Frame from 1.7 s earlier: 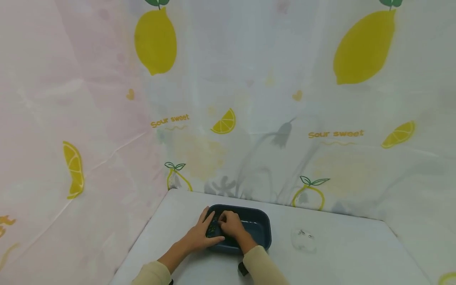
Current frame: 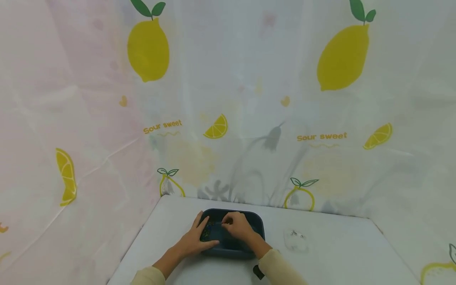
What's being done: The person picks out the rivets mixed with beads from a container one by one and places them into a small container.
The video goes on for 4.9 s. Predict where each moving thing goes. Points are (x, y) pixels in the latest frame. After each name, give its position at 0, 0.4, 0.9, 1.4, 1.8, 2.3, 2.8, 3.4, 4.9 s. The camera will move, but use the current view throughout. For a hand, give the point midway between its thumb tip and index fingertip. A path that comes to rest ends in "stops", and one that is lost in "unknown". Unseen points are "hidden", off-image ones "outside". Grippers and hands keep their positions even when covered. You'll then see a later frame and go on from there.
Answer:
small silver rivet: (222, 224) (233, 218) (254, 212) (273, 214) (282, 218) (293, 220) (301, 222) (304, 227) (301, 230)
right hand: (218, 225) (228, 220) (248, 213) (267, 215) (277, 221) (289, 221) (296, 224) (301, 229) (298, 231)

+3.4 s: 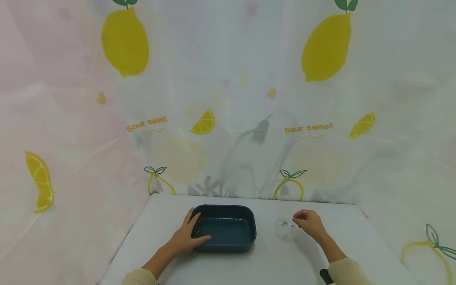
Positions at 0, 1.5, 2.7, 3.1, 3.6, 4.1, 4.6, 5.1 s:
right hand: (291, 220) (288, 223) (269, 195) (262, 195) (252, 199) (243, 203) (236, 206) (227, 210)

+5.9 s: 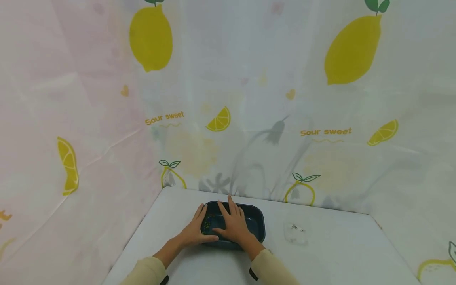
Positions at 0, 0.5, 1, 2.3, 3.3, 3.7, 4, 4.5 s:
right hand: (212, 216) (205, 216) (199, 231) (199, 234) (211, 214) (205, 222) (203, 227) (204, 226)

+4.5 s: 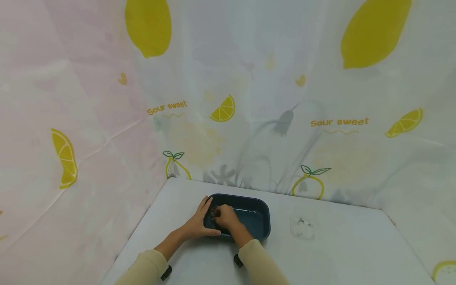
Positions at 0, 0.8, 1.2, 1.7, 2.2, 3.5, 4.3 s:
small silver rivet: (212, 217) (213, 213) (219, 211) (243, 202) (261, 201) (307, 211) (308, 217)
right hand: (208, 220) (210, 215) (215, 212) (239, 203) (258, 202) (305, 213) (305, 218)

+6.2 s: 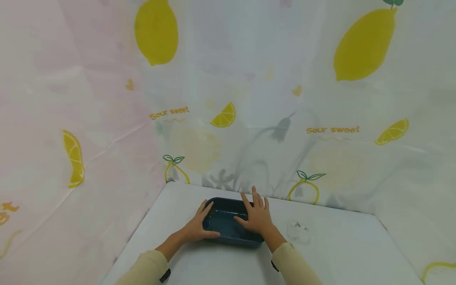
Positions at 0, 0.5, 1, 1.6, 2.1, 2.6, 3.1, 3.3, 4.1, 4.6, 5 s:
small silver rivet: hidden hidden hidden (212, 222) (217, 218) (228, 211) (255, 204) (268, 205) (295, 211) (302, 215) (300, 222)
right hand: (235, 206) (217, 215) (205, 224) (205, 225) (212, 221) (224, 212) (251, 205) (263, 205) (292, 212) (299, 216) (298, 222)

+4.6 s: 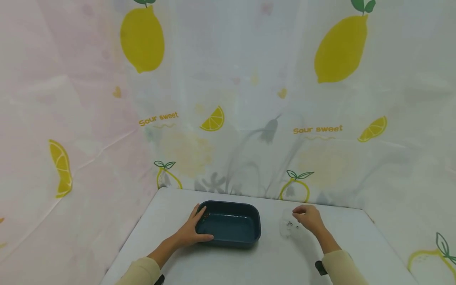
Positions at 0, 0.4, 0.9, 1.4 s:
right hand: (290, 214) (289, 220) (299, 214) (321, 208)

